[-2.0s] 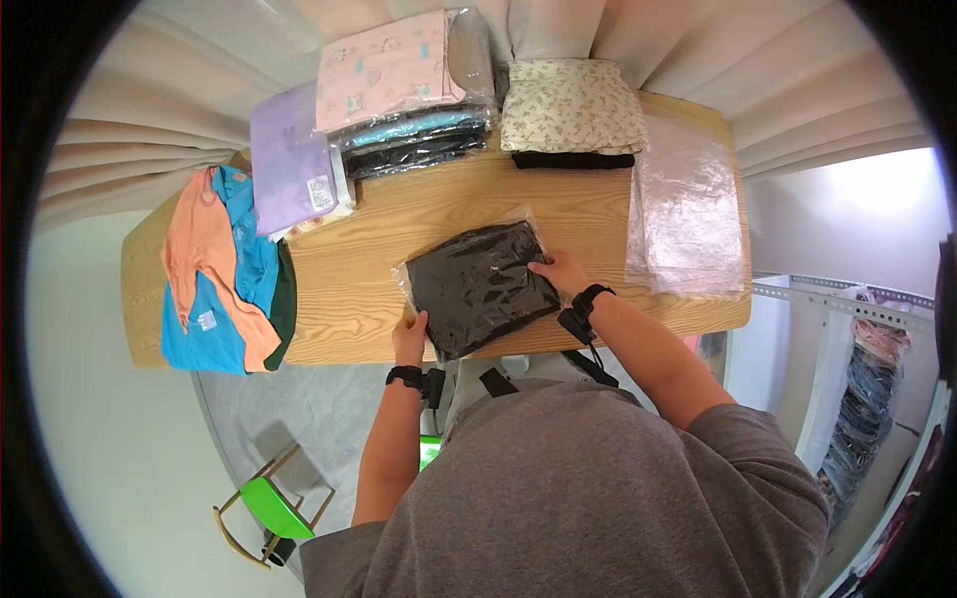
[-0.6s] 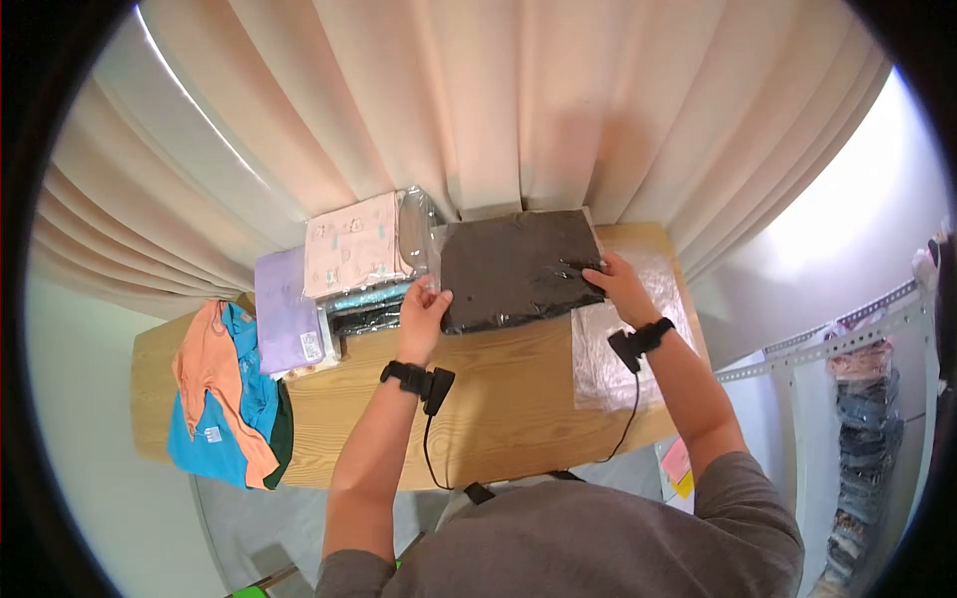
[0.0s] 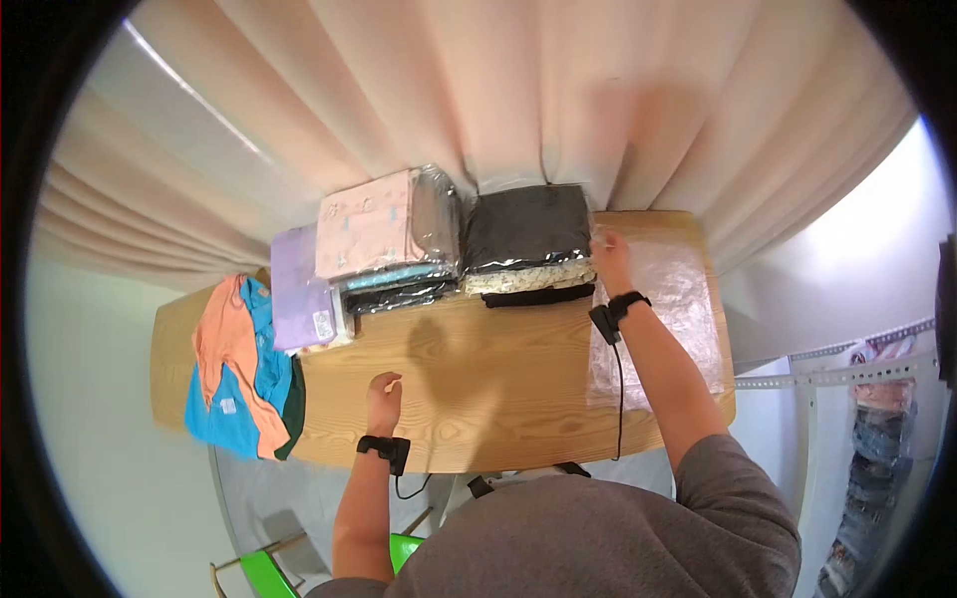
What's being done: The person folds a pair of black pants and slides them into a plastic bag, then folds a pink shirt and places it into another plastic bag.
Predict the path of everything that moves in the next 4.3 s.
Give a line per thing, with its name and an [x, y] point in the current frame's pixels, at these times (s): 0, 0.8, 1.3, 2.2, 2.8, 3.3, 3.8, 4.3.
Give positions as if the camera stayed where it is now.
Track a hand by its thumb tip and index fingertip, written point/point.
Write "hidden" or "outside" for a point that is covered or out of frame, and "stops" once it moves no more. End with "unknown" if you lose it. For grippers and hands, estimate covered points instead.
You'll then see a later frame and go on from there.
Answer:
salmon-pink long-sleeved shirt: [227, 341] [203, 359] [198, 354] [189, 367] [181, 356] [147, 428] [175, 489] [229, 461]
left hand: [397, 380]/[398, 374] [265, 418]/[258, 415] [255, 400]/[256, 402] [251, 391]/[241, 375] [213, 349]/[218, 356] [122, 427]/[117, 439] [117, 502]/[119, 500] [139, 450]/[128, 432]
right hand: [590, 244]/[600, 234] [500, 402]/[498, 400] [426, 452]/[427, 450] [275, 450]/[279, 444] [325, 438]/[329, 434] [258, 432]/[253, 400] [250, 449]/[251, 445] [379, 480]/[370, 462]

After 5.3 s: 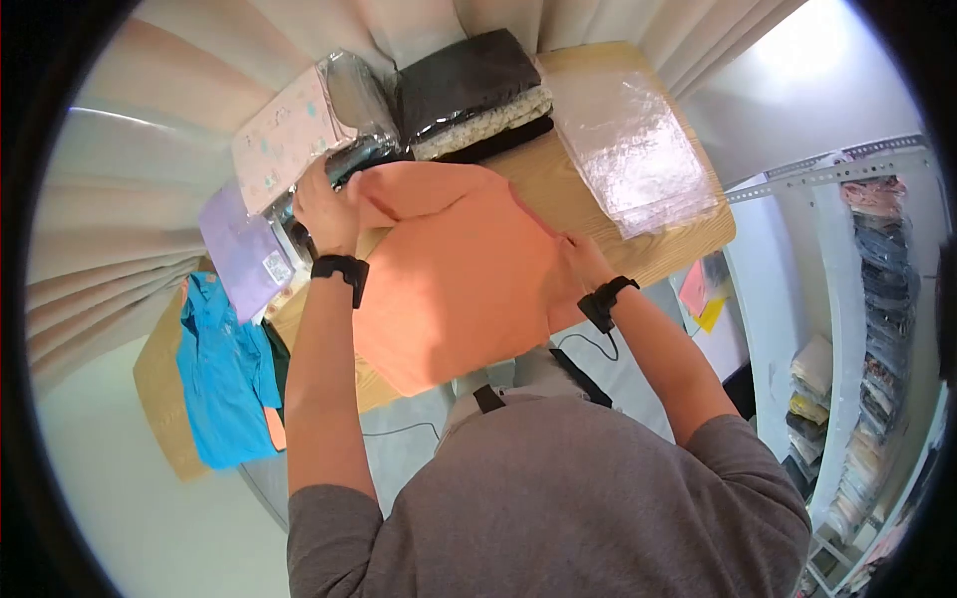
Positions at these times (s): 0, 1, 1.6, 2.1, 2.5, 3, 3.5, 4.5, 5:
salmon-pink long-sleeved shirt: [456, 277] [421, 290] [432, 291] [415, 303] [421, 281] [410, 293] [414, 282] [414, 283] [418, 291]
left hand: [352, 175]/[329, 161] [364, 353]/[352, 331] [379, 400]/[388, 401] [341, 400]/[349, 400] [339, 357]/[354, 354] [419, 374]/[421, 356] [403, 345]/[407, 326] [356, 373]/[351, 370] [356, 378]/[349, 374]
right hand: [559, 242]/[553, 241] [541, 302]/[540, 304] [550, 348]/[556, 324] [544, 317]/[534, 318] [516, 267]/[519, 266] [488, 334]/[480, 333] [526, 294]/[535, 281] [533, 294]/[537, 290] [549, 295]/[548, 287]

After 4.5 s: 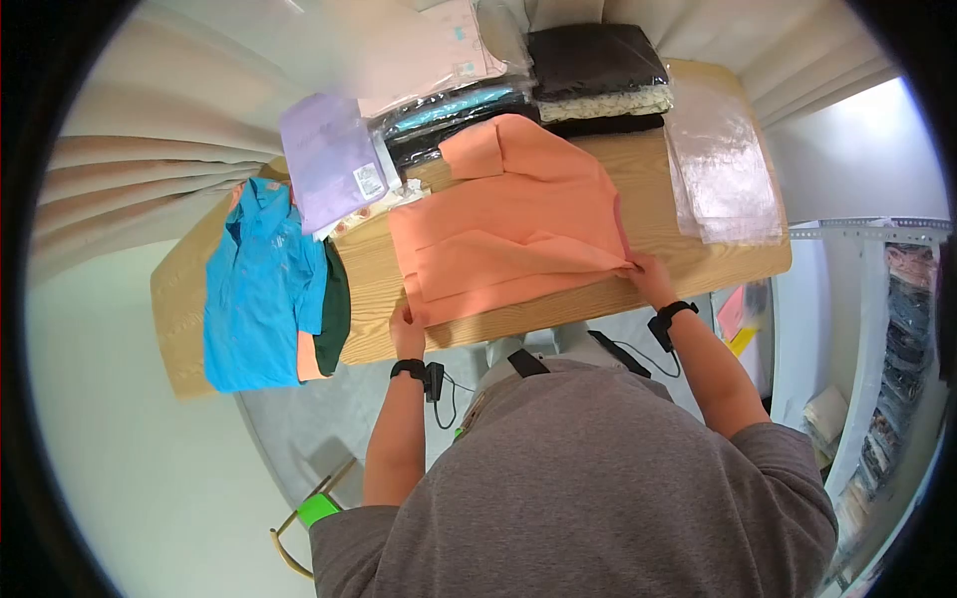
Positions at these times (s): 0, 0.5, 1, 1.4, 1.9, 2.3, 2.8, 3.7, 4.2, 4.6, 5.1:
salmon-pink long-sleeved shirt: [511, 232] [511, 242] [518, 243] [519, 245] [513, 244] [512, 245] [513, 252] [518, 249] [526, 257] [523, 257] [518, 249]
left hand: [421, 312]/[415, 308] [420, 317]/[412, 312] [433, 300]/[415, 295] [425, 308]/[409, 303] [417, 309]/[403, 288] [424, 310]/[423, 289] [431, 317]/[425, 307] [432, 312]/[423, 307] [431, 316]/[423, 315] [422, 301]/[410, 282] [435, 307]/[421, 309]
right hand: [625, 269]/[628, 267] [633, 275]/[633, 268] [629, 280]/[634, 274] [636, 286]/[633, 277] [622, 291]/[623, 272] [580, 279]/[585, 268] [588, 298]/[589, 285] [570, 281]/[572, 275] [643, 291]/[644, 285] [620, 298]/[626, 298] [619, 298]/[628, 297]

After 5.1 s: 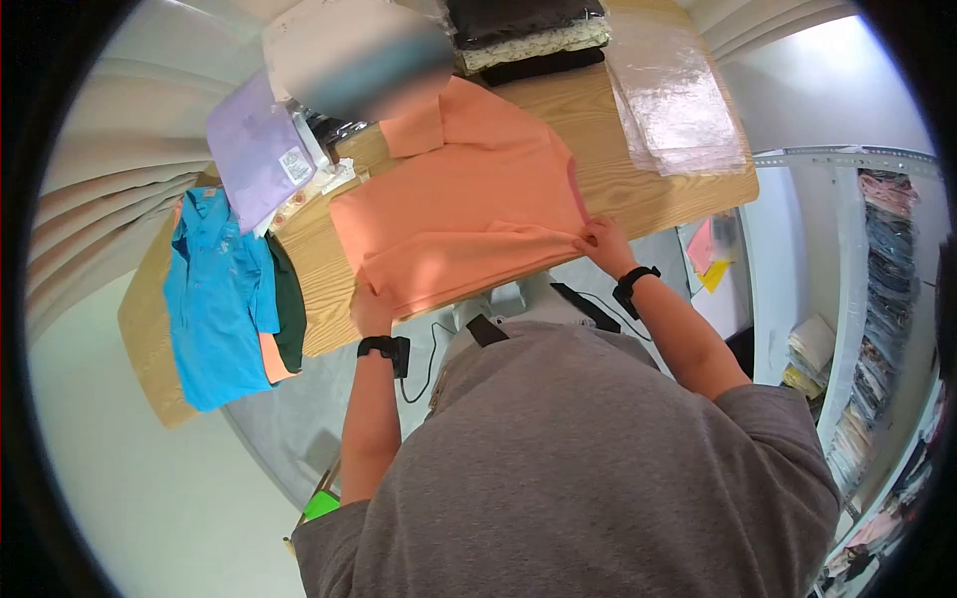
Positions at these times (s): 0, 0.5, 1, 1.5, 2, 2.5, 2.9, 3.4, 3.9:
left hand: [384, 281]/[371, 287] [381, 301]/[375, 307] [369, 306]/[370, 291] [372, 304]/[360, 298] [372, 287]/[357, 277] [378, 299]/[364, 279] [373, 285]/[368, 270] [380, 292]/[378, 283] [417, 282]/[401, 259]
right hand: [577, 243]/[586, 240] [566, 230]/[574, 227] [501, 228]/[500, 221] [550, 221]/[556, 222] [520, 233]/[526, 227] [587, 250]/[582, 240] [592, 248]/[587, 235] [597, 243]/[593, 228] [512, 255]/[490, 229]

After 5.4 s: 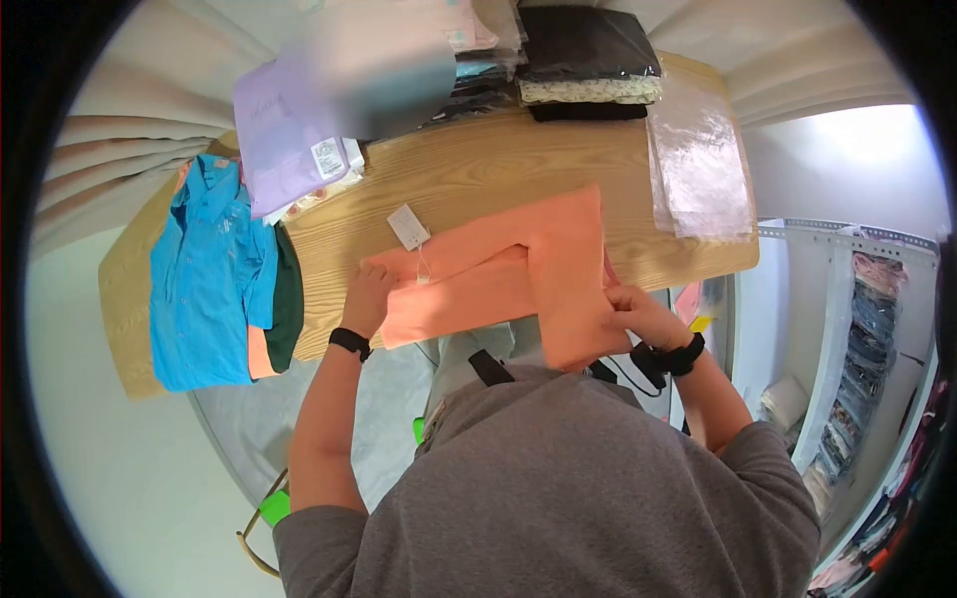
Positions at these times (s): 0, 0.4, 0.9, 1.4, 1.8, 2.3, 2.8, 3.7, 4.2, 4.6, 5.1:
salmon-pink long-sleeved shirt: [505, 274] [534, 276] [551, 263] [530, 260] [507, 266] [498, 267] [486, 269] [539, 239] [557, 229] [561, 234] [561, 239]
left hand: [386, 287]/[394, 279] [501, 329]/[505, 279] [527, 330]/[547, 300] [417, 309]/[424, 290] [392, 295]/[386, 298] [378, 282]/[359, 289] [378, 285]/[368, 288] [526, 252]/[512, 224] [579, 233]/[559, 197] [575, 239]/[544, 207] [517, 301]/[522, 261]
right hand: [600, 321]/[588, 316] [578, 304]/[574, 304] [615, 225]/[607, 206] [595, 209]/[584, 204] [589, 207]/[586, 203] [576, 208]/[583, 197] [484, 274]/[476, 240] [488, 281]/[472, 267] [490, 300]/[486, 284] [511, 305]/[504, 295] [583, 265]/[585, 262]

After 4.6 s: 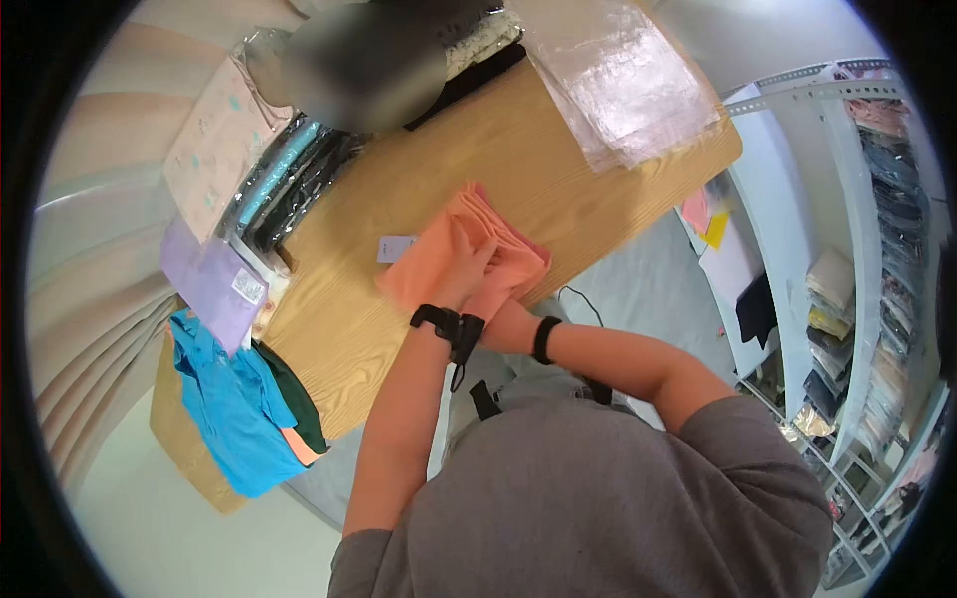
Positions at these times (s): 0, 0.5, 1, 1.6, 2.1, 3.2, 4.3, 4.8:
salmon-pink long-sleeved shirt: [464, 257] [461, 266] [464, 264] [469, 265] [481, 268] [468, 233] stops
empty clear plastic bag: [621, 78] [621, 78] [621, 78] [621, 78] [621, 78] [626, 66] [601, 171] [422, 255]
left hand: [495, 242]/[455, 219] [465, 333]/[450, 294] [467, 337]/[477, 295] [415, 287]/[402, 265] [415, 264]/[410, 261] [485, 286]/[455, 234] [526, 242]/[528, 222] [374, 365]/[376, 347]
right hand: [470, 331]/[461, 322] [523, 260]/[527, 252] [530, 254]/[531, 256] [513, 243]/[503, 219] [484, 200]/[482, 185] [598, 134]/[604, 119] [559, 311]/[563, 306] [562, 247]/[568, 259]

